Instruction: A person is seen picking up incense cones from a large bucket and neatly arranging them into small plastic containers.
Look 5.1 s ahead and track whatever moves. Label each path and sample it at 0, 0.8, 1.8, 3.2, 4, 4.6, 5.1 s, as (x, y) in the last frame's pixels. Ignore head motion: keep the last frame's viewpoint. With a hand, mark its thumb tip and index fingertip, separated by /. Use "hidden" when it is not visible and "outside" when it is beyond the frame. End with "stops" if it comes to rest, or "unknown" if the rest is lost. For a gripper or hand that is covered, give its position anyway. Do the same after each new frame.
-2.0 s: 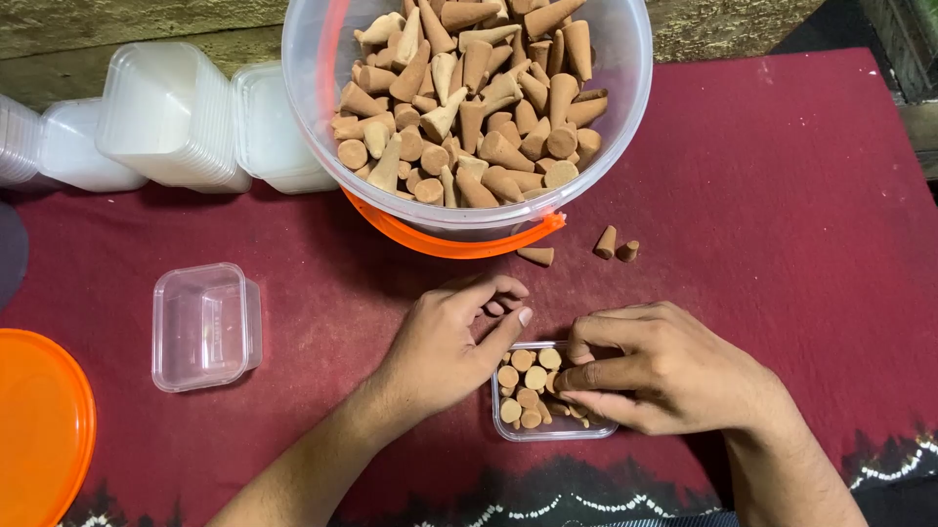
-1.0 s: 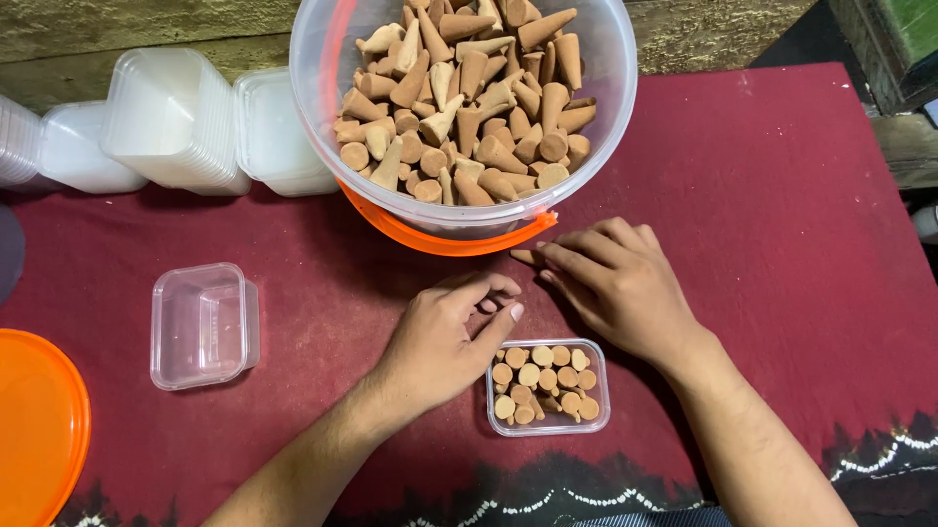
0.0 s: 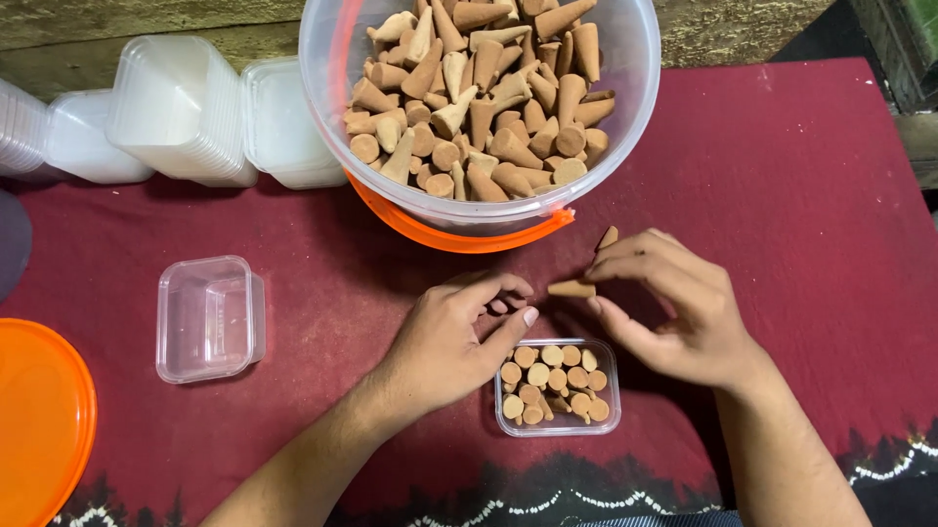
brown incense cone: (572, 290) (579, 270) stops
right hand: (591, 301)/(588, 282) (625, 263)/(633, 234) (595, 418)/(585, 402) (628, 259)/(628, 250) (619, 255)/(613, 233) (612, 260)/(612, 235) (604, 261)/(604, 229)

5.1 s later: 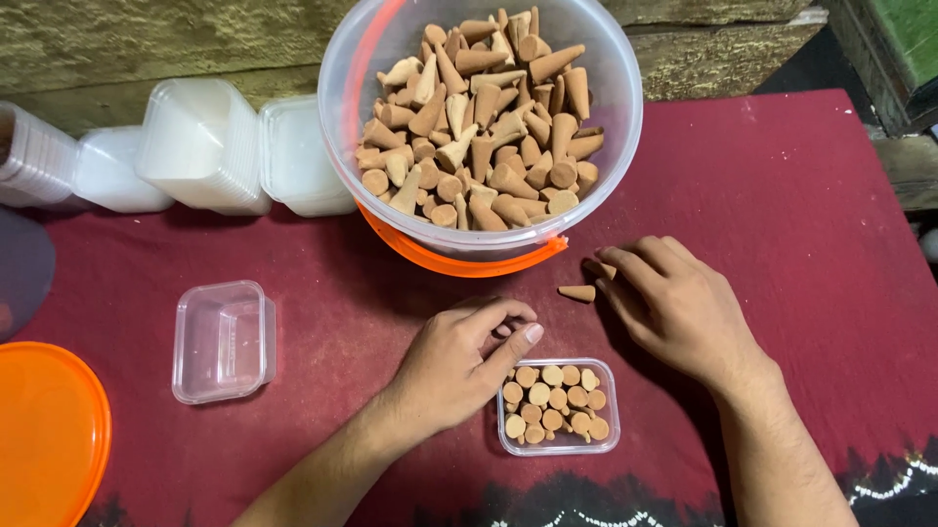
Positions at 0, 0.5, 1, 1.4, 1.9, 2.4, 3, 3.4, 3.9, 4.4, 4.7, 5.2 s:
long brown incense cone: (555, 63) (555, 63) (553, 59) (550, 55) (618, 451) (578, 448) (569, 436) stops
left hand: (535, 332)/(533, 323) (533, 328)/(533, 331) (508, 315)/(512, 317) (506, 315)/(507, 309) (556, 398)/(555, 345) (557, 414)/(568, 363) (554, 402)/(565, 357) (550, 405)/(565, 357) (547, 414)/(568, 356) (552, 406)/(571, 357) (535, 384)/(567, 360) (557, 435)/(573, 362)
right hand: (602, 284)/(600, 254) (660, 229)/(662, 206) (569, 60)/(551, 32) (569, 42)/(515, 12) (601, 460)/(628, 447) (573, 459)/(590, 452) (566, 447)/(572, 438) (564, 445)/(573, 440) (566, 446)/(568, 436) (564, 452)/(568, 432) (567, 453)/(578, 448) (640, 414)/(641, 395)

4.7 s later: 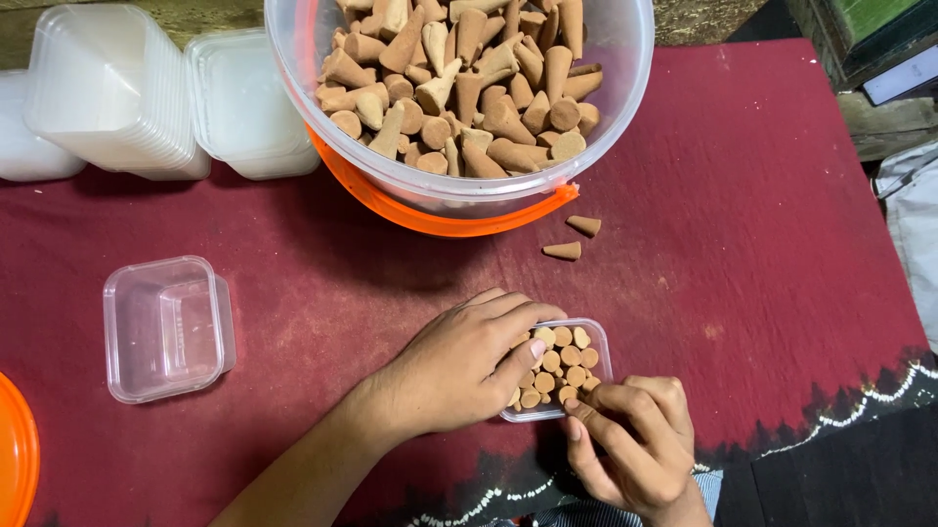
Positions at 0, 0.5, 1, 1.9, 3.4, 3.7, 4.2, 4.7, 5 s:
brown incense cone: (585, 225) (585, 225) (581, 223) (554, 403) (562, 396) (555, 395) (548, 395) hidden hidden
left hand: (532, 349)/(562, 322) (560, 400)/(569, 324) (547, 400)/(568, 325) (530, 375)/(563, 317) (534, 378)/(556, 322) (533, 380)/(557, 324) (539, 385)/(558, 324) (532, 376)/(557, 322) (520, 370)/(557, 323)
right hand: (569, 417)/(577, 411) (639, 371)/(639, 352) (590, 240)/(591, 216) (572, 398)/(566, 407) (554, 403)/(555, 401) (552, 407)/(555, 396) (541, 408)/(552, 400) (563, 399)/(550, 399) (565, 405)/(546, 396)

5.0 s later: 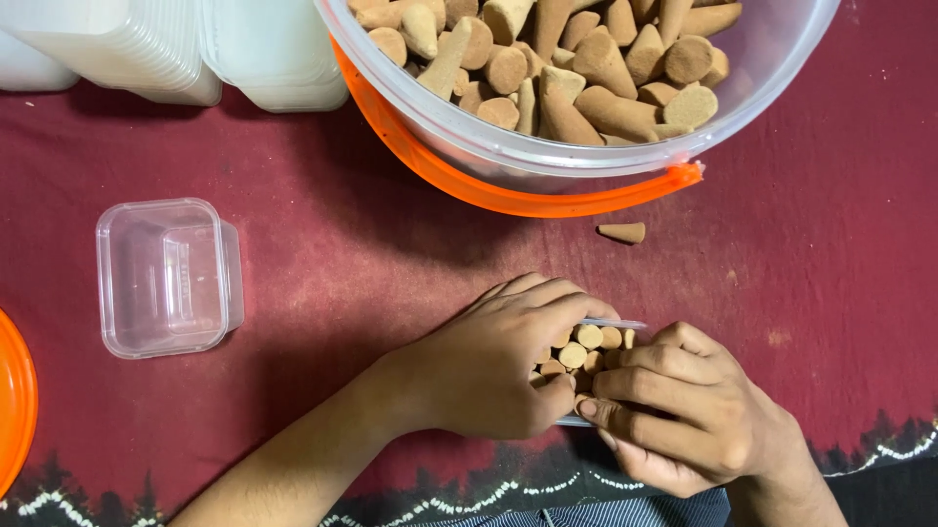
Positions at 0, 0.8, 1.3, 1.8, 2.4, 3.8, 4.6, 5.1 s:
brown incense cone: (623, 233) (623, 233) (623, 233) (623, 233) (623, 233) (634, 241) (595, 390) (625, 385)
small clear plastic container of incense cones: (588, 373) (599, 380) (598, 383) (602, 385) (604, 383) (611, 387) (600, 379) (601, 378)
left hand: (562, 379)/(611, 328) (607, 383)/(618, 328) (592, 344)/(613, 300) (586, 362)/(625, 324) (582, 391)/(620, 319) (601, 357)/(613, 301) (580, 389)/(613, 311) (571, 388)/(616, 313)
right hand: (612, 428)/(587, 411) (611, 339)/(604, 289) (600, 336)/(604, 268) (592, 343)/(606, 272) (617, 335)/(608, 283) (662, 266)/(662, 249) (640, 420)/(625, 400) (670, 418)/(662, 386)

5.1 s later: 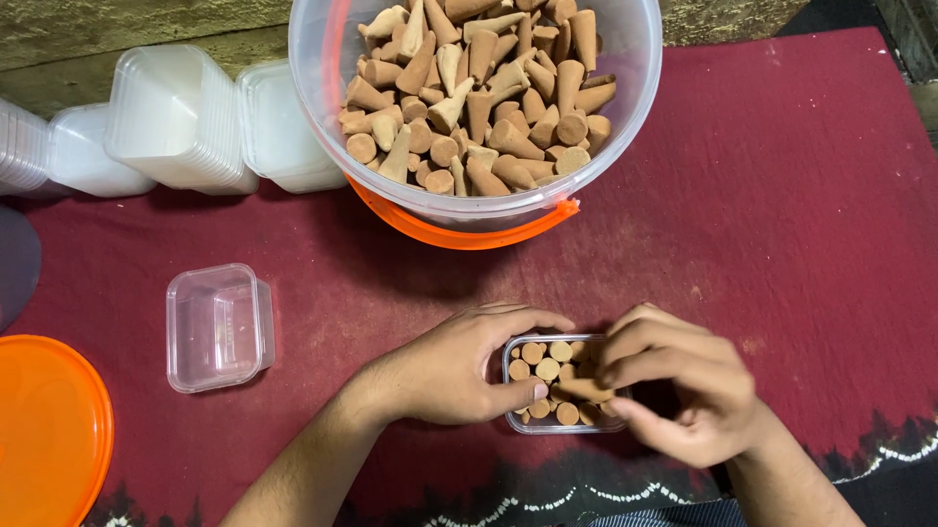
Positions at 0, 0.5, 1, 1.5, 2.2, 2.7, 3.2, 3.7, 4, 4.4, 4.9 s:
brown incense cone: (586, 389) (570, 414) (572, 390) (612, 371) (597, 353) (596, 369) (578, 394) (557, 393) (556, 394) hidden hidden
left hand: (538, 394)/(573, 328) (534, 406)/(574, 343) (535, 405)/(572, 347) (537, 393)/(571, 327) (561, 399)/(580, 342) (557, 392)/(582, 343) (541, 392)/(579, 334) (540, 397)/(574, 336) (544, 396)/(575, 337) (578, 396)/(577, 335) (566, 395)/(570, 339)
right hand: (611, 406)/(605, 381) (595, 427)/(584, 422) (608, 409)/(603, 399) (603, 401)/(626, 381) (618, 365)/(619, 362) (618, 376)/(619, 365) (598, 409)/(600, 400) (575, 404)/(579, 401) (588, 412)/(582, 398) (595, 386)/(593, 354) (574, 404)/(582, 376)

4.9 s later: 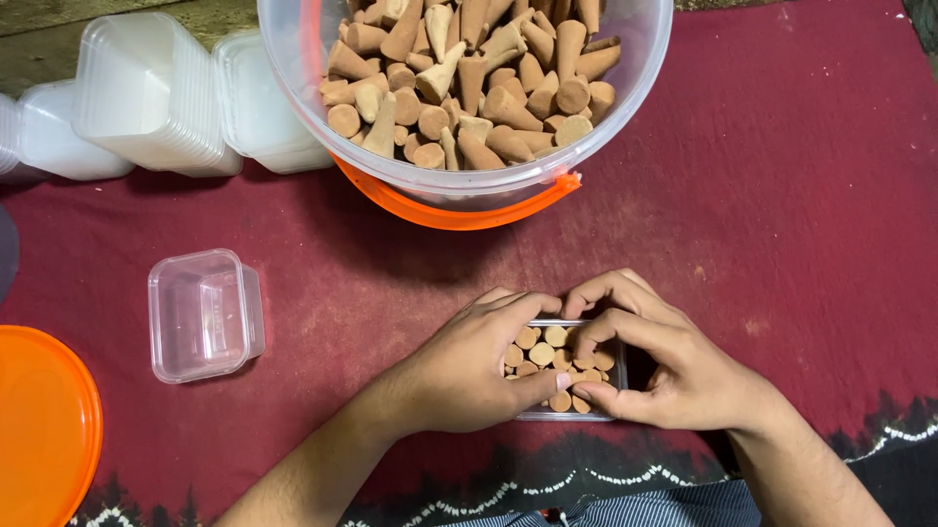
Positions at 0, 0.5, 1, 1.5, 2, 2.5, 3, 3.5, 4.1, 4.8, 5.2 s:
left hand: (563, 381)/(567, 324) (565, 395)/(557, 371) (575, 378)/(563, 372) (581, 387)/(562, 380) (573, 394)/(562, 378) (569, 379)/(556, 377) (577, 380)/(569, 371) (572, 381)/(564, 389) (561, 356)/(565, 335) (552, 352)/(555, 328) (567, 366)/(554, 332)
right hand: (572, 392)/(581, 363) (604, 357)/(598, 352) (605, 338)/(604, 339) (615, 307)/(611, 312) (615, 355)/(606, 348) (610, 388)/(604, 381) (610, 387)/(596, 375) (620, 389)/(614, 384) (601, 388)/(594, 377) (593, 388)/(586, 373) (600, 374)/(589, 365)

